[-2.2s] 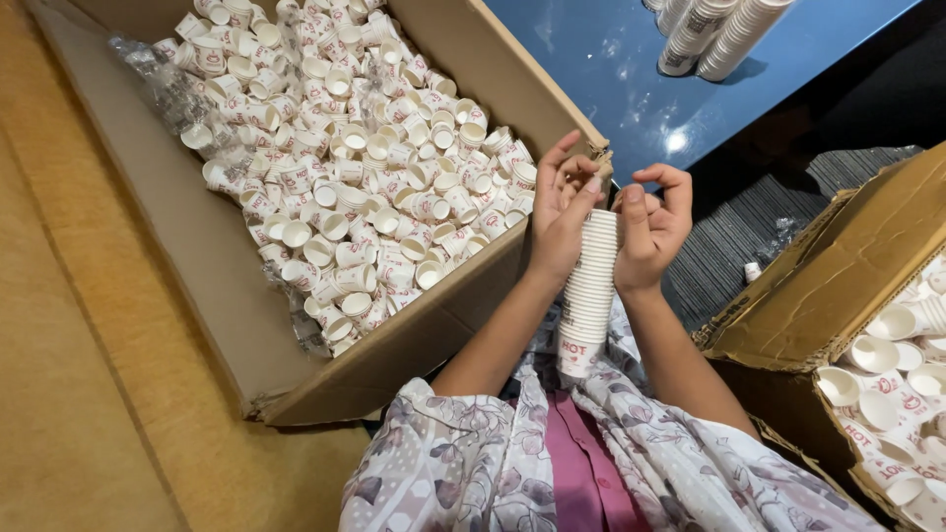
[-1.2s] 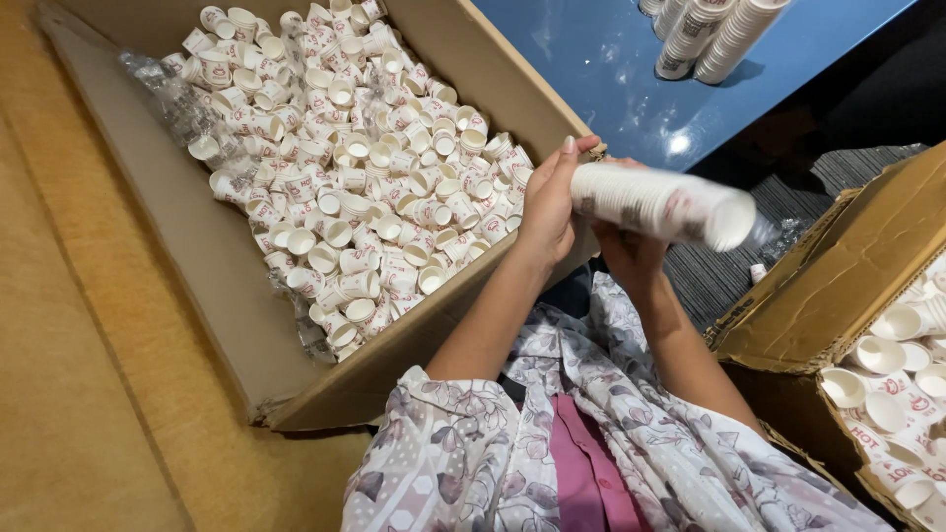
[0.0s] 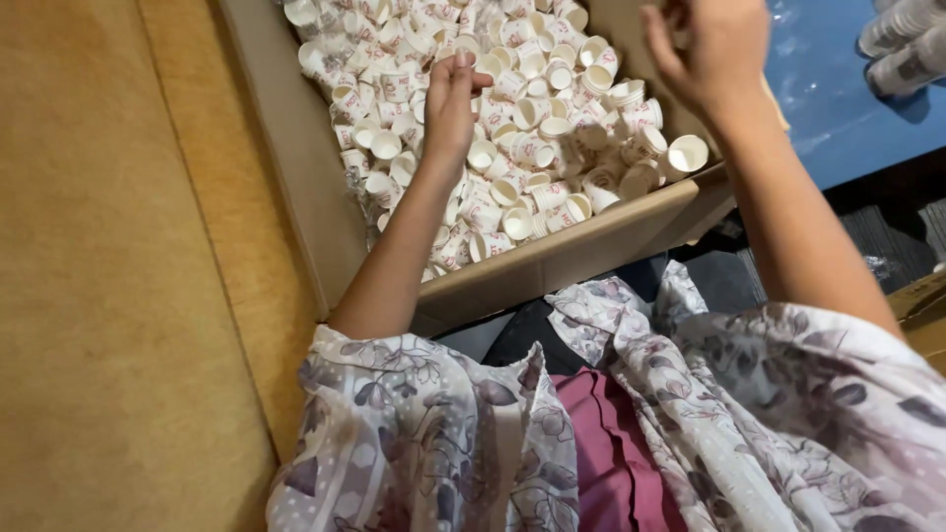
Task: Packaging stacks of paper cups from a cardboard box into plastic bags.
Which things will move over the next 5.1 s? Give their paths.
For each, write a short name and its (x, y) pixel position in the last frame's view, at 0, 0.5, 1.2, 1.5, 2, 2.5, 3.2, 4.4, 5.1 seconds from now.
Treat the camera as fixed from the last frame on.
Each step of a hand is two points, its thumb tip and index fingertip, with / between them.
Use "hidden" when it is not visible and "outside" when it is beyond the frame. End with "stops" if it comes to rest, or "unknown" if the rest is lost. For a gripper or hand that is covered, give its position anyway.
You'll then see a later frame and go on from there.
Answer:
tall stack of paper cups: hidden hidden (432, 40) (439, 38) (455, 60) (476, 38) (466, 47) (450, 54) (519, 64)
left hand: (466, 58)/(474, 64) (435, 55)/(453, 68) (419, 45)/(415, 33) (415, 40)/(418, 29) (422, 50)/(433, 40) (466, 43)/(462, 30) (440, 50)/(441, 36) (413, 28)/(445, 37) (493, 45)/(513, 64)
right hand: (655, 24)/(669, 14) (549, 139)/(542, 134) (487, 133)/(474, 90) (490, 181)/(477, 162) (519, 23)/(497, 9) (509, 29)/(497, 33) (502, 75)/(504, 37) (480, 177)/(480, 167) (557, 21)/(552, 12)

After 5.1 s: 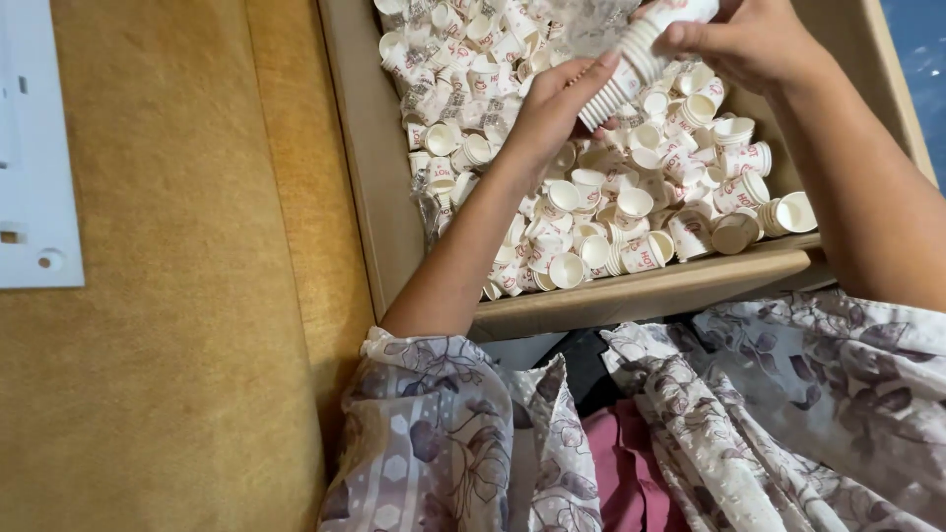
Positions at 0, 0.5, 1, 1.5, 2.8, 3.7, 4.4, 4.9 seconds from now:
tall stack of paper cups: (627, 74) (589, 77) (591, 72) (597, 72) (619, 59) (617, 63) (636, 126) (637, 67)
left hand: (608, 53)/(620, 72) (594, 34)/(605, 51) (584, 19)/(596, 39) (589, 21)/(600, 43) (634, 45)/(622, 22) (618, 38)/(621, 15) (671, 127)/(650, 88) (643, 54)/(631, 40)
right hand: (680, 32)/(675, 19) (632, 50)/(617, 51) (603, 148)/(608, 135) (565, 191)/(581, 177) (636, 34)/outside (674, 19)/outside (655, 16)/(597, 56) (628, 149)/(629, 144)

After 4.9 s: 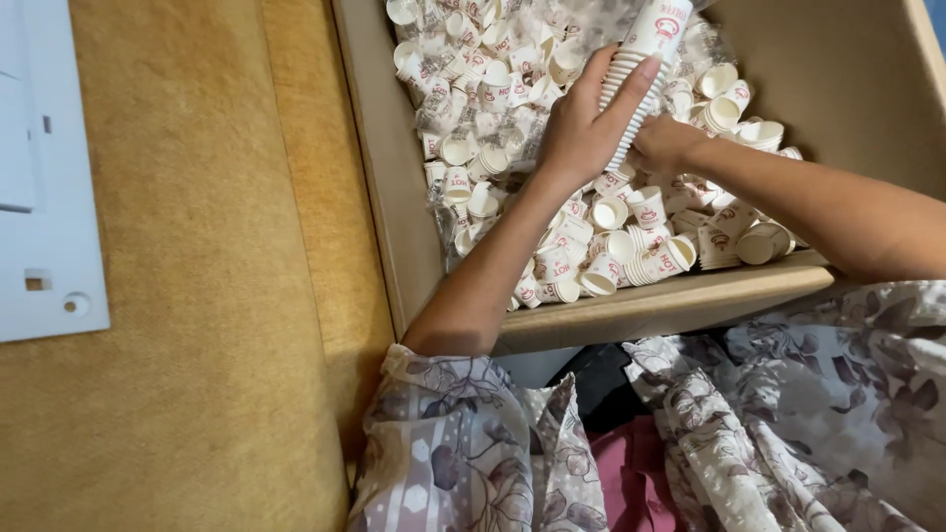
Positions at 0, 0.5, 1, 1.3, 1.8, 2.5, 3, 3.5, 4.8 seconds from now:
tall stack of paper cups: (640, 81) (640, 76) (622, 81) (630, 87) (600, 65) (614, 54) (607, 49) (644, 70) outside
left hand: (645, 68)/(633, 54) (648, 65)/(637, 52) (630, 64)/(624, 48) (635, 78)/(617, 45) (599, 53)/outside (614, 58)/outside (604, 55)/outside (635, 75)/(622, 10) (520, 162)/(527, 149)
right hand: (633, 159)/(634, 154) (651, 157)/(650, 147) (681, 31)/(675, 7) outside (587, 152)/(579, 146) (612, 140)/(594, 87) (685, 4)/(667, 14) unknown

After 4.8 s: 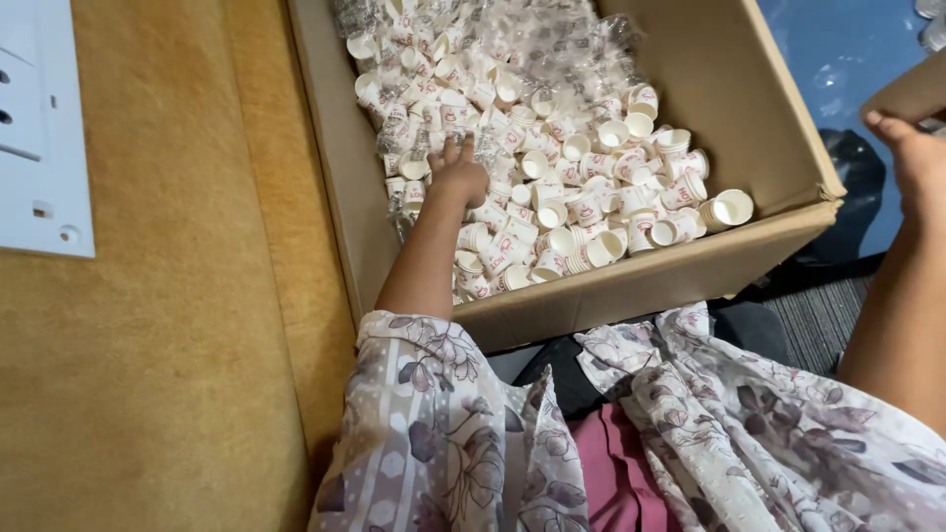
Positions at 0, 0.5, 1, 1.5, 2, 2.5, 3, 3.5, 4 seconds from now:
tall stack of paper cups: (909, 95) (906, 117) outside outside outside outside outside outside outside
clear printed plastic bag: (473, 136) (561, 80) (747, 122) (780, 255) outside outside outside (908, 71) outside
left hand: (476, 197)/(482, 185) (536, 105)/(544, 72) (697, 131)/(712, 46) (830, 137)/(854, 115) (899, 113)/(898, 87) outside (902, 82)/(939, 55) (851, 119)/(842, 104) (863, 148)/(931, 123)
right hand: (865, 116)/(886, 104) (831, 174)/(913, 140) (828, 149)/(881, 116) (892, 171)/(894, 156) outside outside outside (880, 135)/(876, 140) (940, 153)/(921, 141)

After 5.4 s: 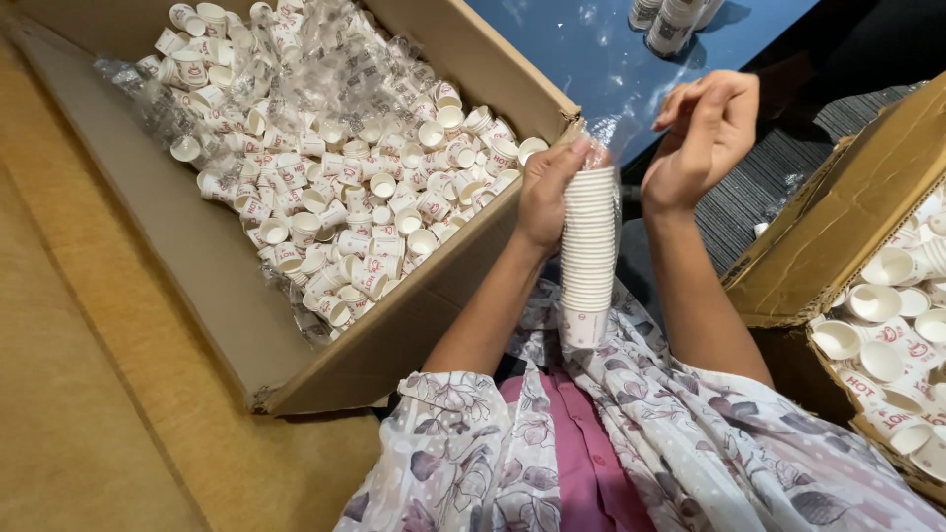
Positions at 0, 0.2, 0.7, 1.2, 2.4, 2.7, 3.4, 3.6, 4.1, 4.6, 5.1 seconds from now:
tall stack of paper cups: (588, 254) (586, 247) (585, 248) (671, 176) (634, 59) (544, 124) (544, 124) (544, 124) hidden hidden hidden
clear printed plastic bag: (588, 244) (586, 243) (584, 251) (675, 180) (634, 59) (544, 124) (544, 124) (544, 124) hidden hidden hidden
large cardboard box of loose cups: (300, 174) (300, 174) (300, 174) (300, 174) (300, 174) (300, 174) (340, 268) (331, 278) (337, 254) (315, 263) (315, 263)
left hand: (584, 142)/(606, 171) (549, 130)/(582, 132) (554, 125)/(572, 159) (557, 104)/(586, 106) (308, 199)/(304, 200) (345, 216)/(335, 213) (350, 267)/(342, 249) (358, 286)/(341, 271) (359, 283)/(345, 265) (343, 284)/(335, 266) (338, 254)/(338, 244)
right hand: (716, 84)/(691, 101) (624, 121)/(617, 124) (628, 117)/(625, 103) (594, 144)/(644, 96) (645, 85)/(674, 42) (430, 153)/(421, 137) (396, 335)/(392, 319) (411, 373)/(402, 354) (415, 359)/(417, 352) (392, 257)/(385, 242) (366, 262)/(353, 249)

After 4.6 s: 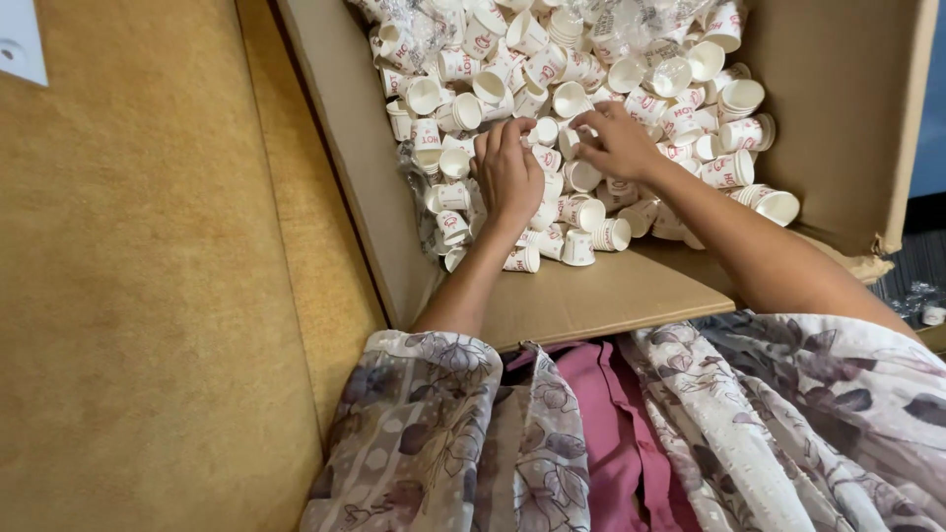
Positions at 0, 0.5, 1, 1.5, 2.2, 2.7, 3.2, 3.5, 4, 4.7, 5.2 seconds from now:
short stack of paper cups: hidden (558, 139) (555, 138) (545, 107) (554, 117) (550, 125) (538, 118) (532, 119) (540, 130) (560, 143) (563, 146)
left hand: (522, 151)/(530, 124) (551, 117)/(549, 98) (540, 132)/(548, 139) (526, 114)/(532, 120) (553, 119)/(537, 107) (540, 131)/(525, 116) (548, 128)/(532, 108) (543, 125)/(521, 108) (546, 141)/(524, 114) (566, 141)/(568, 141) (566, 140)/(569, 142)
right hand: (579, 145)/(581, 119) (579, 152)/(574, 126) (623, 121)/(621, 84) (640, 48)/(649, 42) (591, 92)/(566, 91) (594, 93)/(589, 86) (579, 124)/(579, 123) (591, 168)/(579, 155) (587, 118)/(598, 83) (579, 111)/(564, 92) (592, 113)/(603, 111)

